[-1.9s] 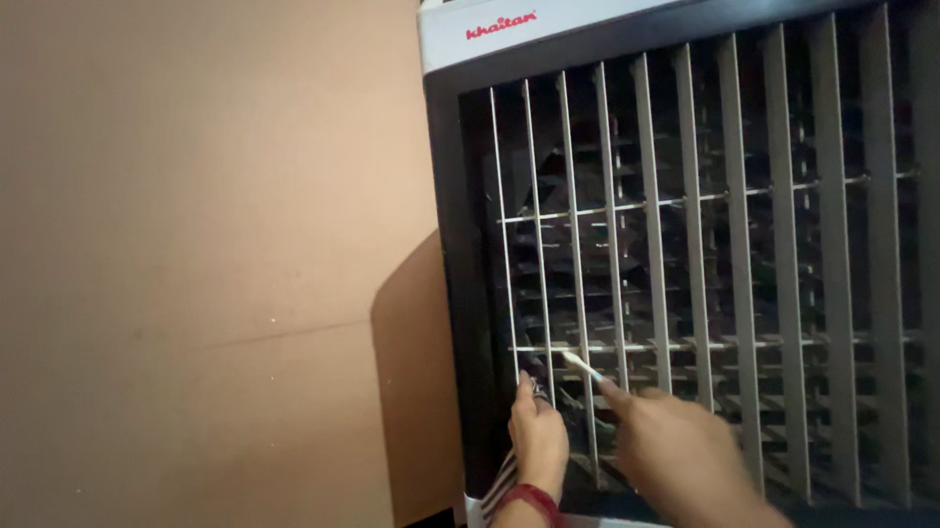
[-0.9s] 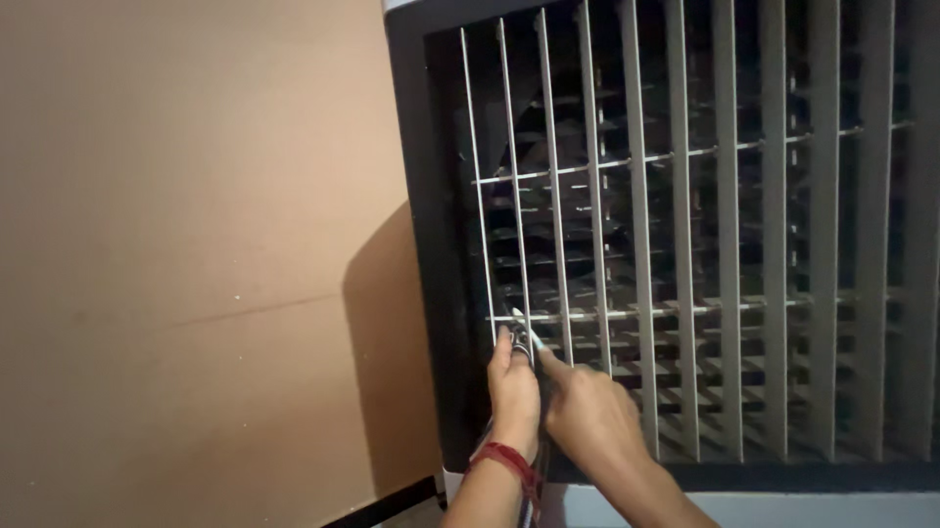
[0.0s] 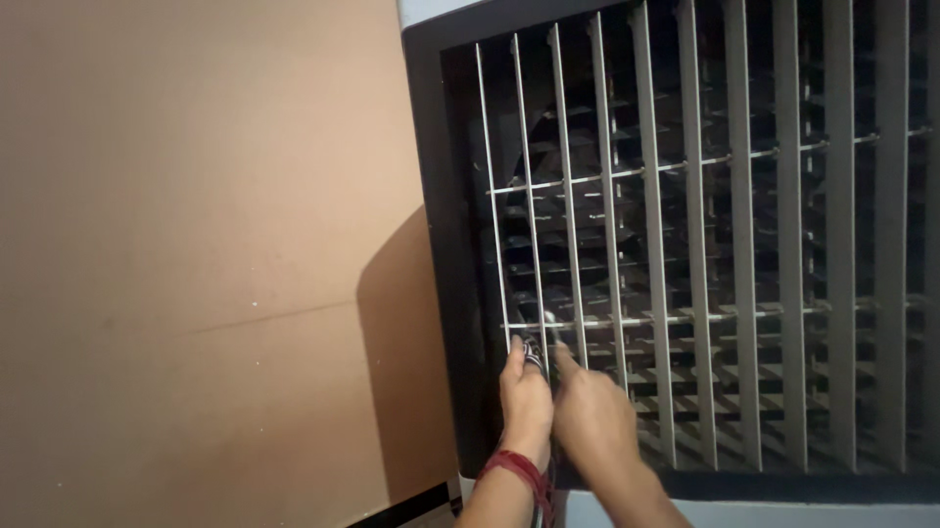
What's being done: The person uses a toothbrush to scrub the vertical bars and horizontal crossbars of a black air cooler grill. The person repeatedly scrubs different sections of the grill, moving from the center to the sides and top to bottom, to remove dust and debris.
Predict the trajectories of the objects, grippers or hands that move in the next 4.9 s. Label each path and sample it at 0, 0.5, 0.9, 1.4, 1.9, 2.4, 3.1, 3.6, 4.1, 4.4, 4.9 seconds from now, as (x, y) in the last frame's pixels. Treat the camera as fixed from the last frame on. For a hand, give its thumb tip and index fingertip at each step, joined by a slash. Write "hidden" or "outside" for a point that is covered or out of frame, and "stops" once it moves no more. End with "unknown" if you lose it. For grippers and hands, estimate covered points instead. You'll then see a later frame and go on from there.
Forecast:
blue and white toothbrush: (558, 340) (551, 343) (569, 362) (552, 369) (607, 391) (589, 362) (585, 355) (595, 364) (558, 350) (594, 359) (580, 360)
black and white striped cloth: (533, 356) (534, 358) (530, 359) (527, 357) (551, 382) (518, 447) (553, 345) (552, 351) (542, 343) stops
left hand: (531, 362)/(522, 339) (531, 364)/(524, 340) (529, 364)/(521, 336) (523, 362)/(517, 341) (530, 372)/(538, 345) (543, 357)/(532, 342) (554, 351)/(541, 337) (553, 354)/(542, 338) (549, 350)/(556, 338) (553, 354)/(559, 345) (545, 355)/(549, 341)
right hand: (566, 383)/(563, 348) (564, 387)/(561, 352) (584, 423)/(572, 371) (555, 431)/(557, 375) (635, 443)/(618, 395) (618, 406)/(600, 366) (599, 396)/(589, 360) (604, 434)/(601, 367) (580, 389)/(568, 347) (591, 386)/(591, 355) (588, 408)/(583, 360)

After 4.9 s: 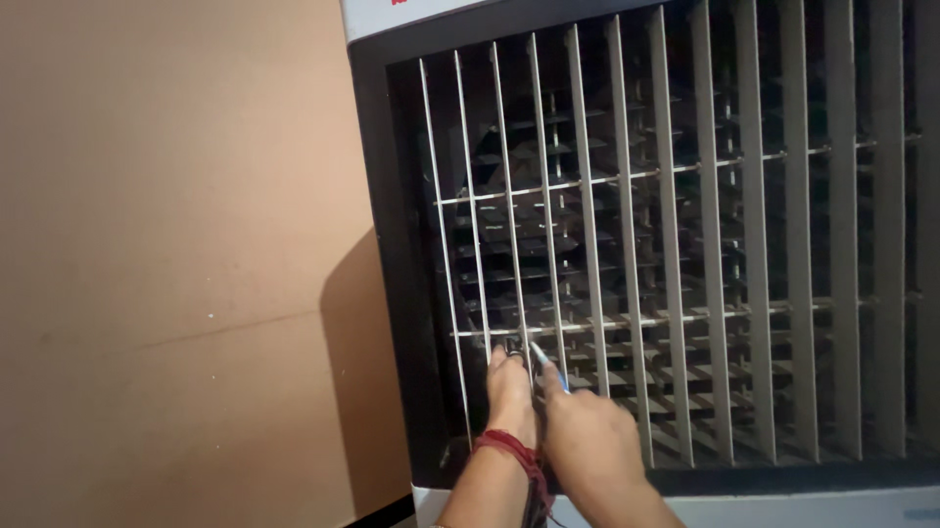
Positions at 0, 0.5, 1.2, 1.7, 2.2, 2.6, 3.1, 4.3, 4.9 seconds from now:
blue and white toothbrush: (549, 365) (527, 359) (541, 364) (623, 401) (588, 359) (607, 371) (583, 361) stops
black and white striped cloth: (514, 351) (510, 353) (521, 355) (517, 482) (538, 472) (559, 366) (548, 353) stops
left hand: (518, 362)/(522, 347) (516, 358)/(517, 343) (525, 364)/(535, 347) (539, 396)/(524, 361) (547, 382)/(547, 356) (562, 370)/(547, 347) (553, 361)/(551, 341) (560, 362)/(551, 344) (554, 356)/(563, 350)
right hand: (557, 413)/(552, 365) (549, 398)/(532, 361) (564, 414)/(548, 369) (663, 461)/(634, 400) (616, 406)/(596, 365) (624, 427)/(609, 372) (612, 419)/(595, 371) (608, 407)/(585, 364) (619, 403)/(595, 362)

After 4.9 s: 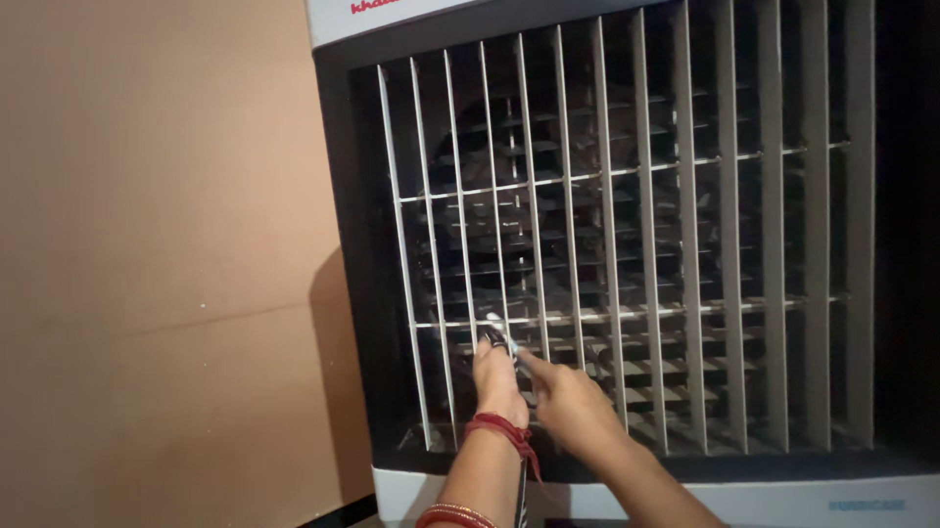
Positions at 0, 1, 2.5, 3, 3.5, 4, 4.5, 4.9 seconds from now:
blue and white toothbrush: (513, 348) (530, 350) (535, 353) (583, 370) (542, 341) (559, 346) (548, 351) (609, 407)
black and white striped cloth: (496, 340) (501, 348) (479, 449) (493, 454) (521, 342) (530, 345) (526, 349) (547, 451)
left hand: (499, 343)/(508, 337) (498, 347)/(496, 335) (508, 371)/(498, 348) (521, 371)/(523, 344) (520, 344)/(528, 329) (529, 349)/(525, 335) (525, 348)/(523, 332) (529, 406)/(539, 372)
right hand: (544, 384)/(527, 347) (531, 385)/(532, 356) (566, 409)/(545, 357) (626, 435)/(605, 382) (567, 371)/(557, 344) (565, 390)/(567, 351) (568, 403)/(559, 356) (645, 450)/(628, 421)

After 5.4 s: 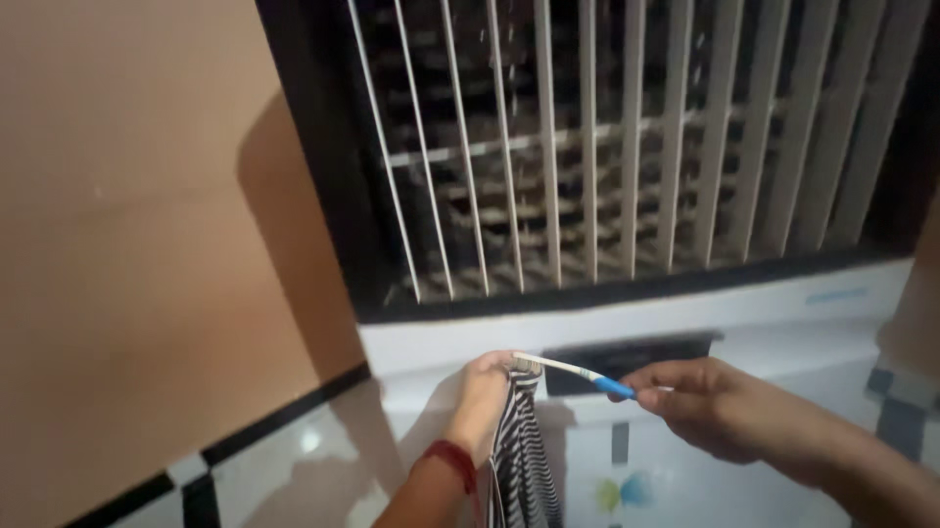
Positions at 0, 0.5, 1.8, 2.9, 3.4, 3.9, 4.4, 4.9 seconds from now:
blue and white toothbrush: (598, 378) (591, 492) (613, 501) (599, 264) (598, 254) (607, 262) (555, 245) (573, 255)
black and white striped cloth: (521, 455) outside hidden hidden hidden hidden hidden hidden
left hand: (511, 363)/(533, 360) (508, 490)/(516, 481) (504, 397)/(522, 410) (495, 229)/(525, 238) (481, 229)/(528, 260) (470, 225)/(515, 254) (486, 241)/(526, 238) (481, 237)/(520, 237)
right hand: (631, 393)/(625, 406) (626, 496)/(622, 502) (649, 515)/(637, 507) (626, 310)/(597, 256) (634, 297)/(596, 264) (679, 318)/(621, 273) (594, 288)/(572, 266) (555, 284)/(569, 256)

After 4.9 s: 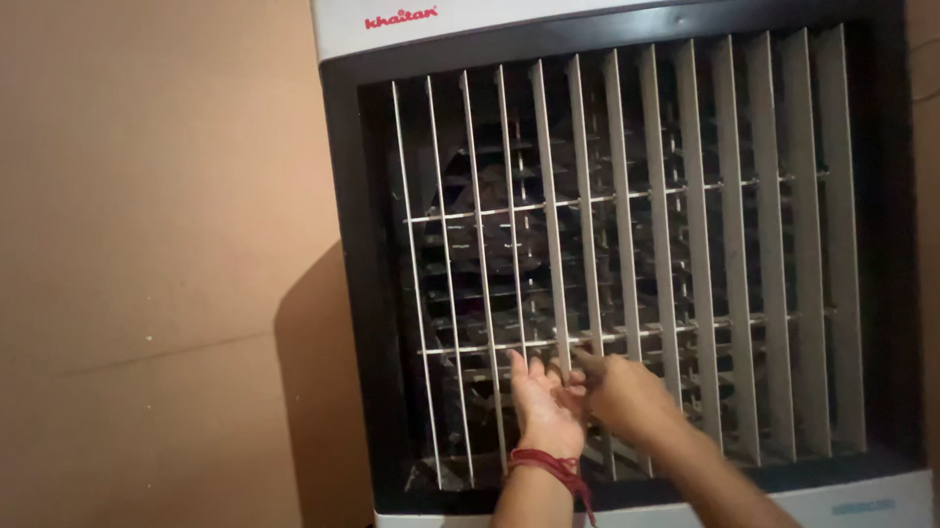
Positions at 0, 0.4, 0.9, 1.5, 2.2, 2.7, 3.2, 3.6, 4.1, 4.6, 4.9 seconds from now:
blue and white toothbrush: (585, 370) (574, 373) (578, 368) (577, 356) (586, 363) (589, 379) (602, 379) (594, 375) (587, 374) (590, 375) (587, 368)
left hand: (509, 350)/(541, 353) (496, 354)/(541, 373) (500, 350)/(552, 348) (505, 349)/(562, 339) (501, 349)/(556, 344) (503, 354)/(549, 347) (536, 350)/(565, 376) (542, 378)/(520, 340) (552, 384)/(517, 347) (548, 391)/(519, 351) (545, 392)/(514, 349)
right hand: (570, 394)/(582, 370) (607, 408)/(584, 380) (597, 411)/(581, 365) (580, 384)/(576, 368) (607, 399)/(593, 366) (607, 399)/(590, 366) (615, 389)/(602, 399) (616, 380)/(594, 389) (604, 378)/(590, 394) (614, 384)/(594, 395) (609, 370)/(597, 388)

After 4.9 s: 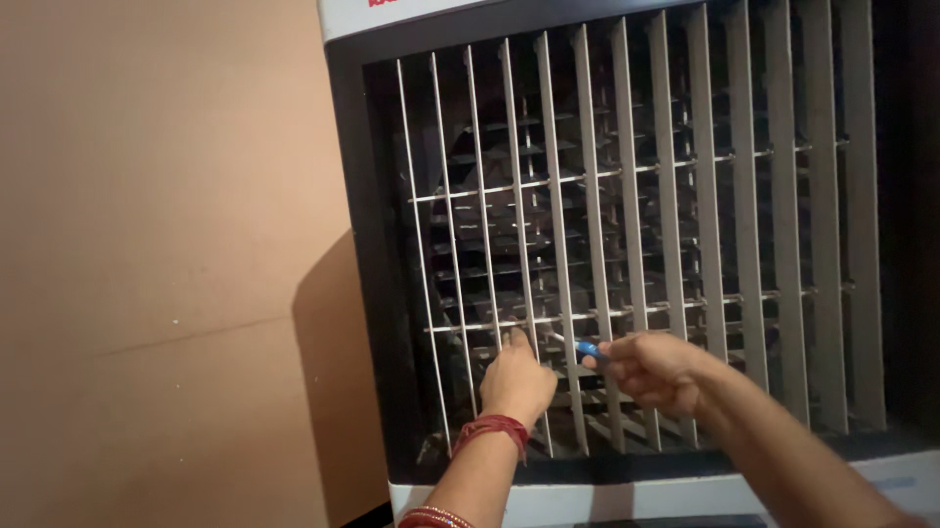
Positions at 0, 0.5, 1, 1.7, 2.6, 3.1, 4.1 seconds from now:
blue and white toothbrush: (583, 348) (600, 357) (579, 367) (659, 369) (627, 338) (634, 347) (624, 354)
left hand: (539, 371)/(510, 328) (526, 373)/(503, 332) (532, 371)/(517, 344) (588, 341)/(598, 330) (560, 319)/(590, 325) (559, 324)/(590, 333) (558, 320)/(589, 325)
right hand: (606, 350)/(593, 368) (611, 376)/(610, 369) (598, 373)/(583, 394) (682, 397)/(677, 385) (624, 376)/(628, 368) (648, 390)/(635, 354) (654, 401)/(623, 355)

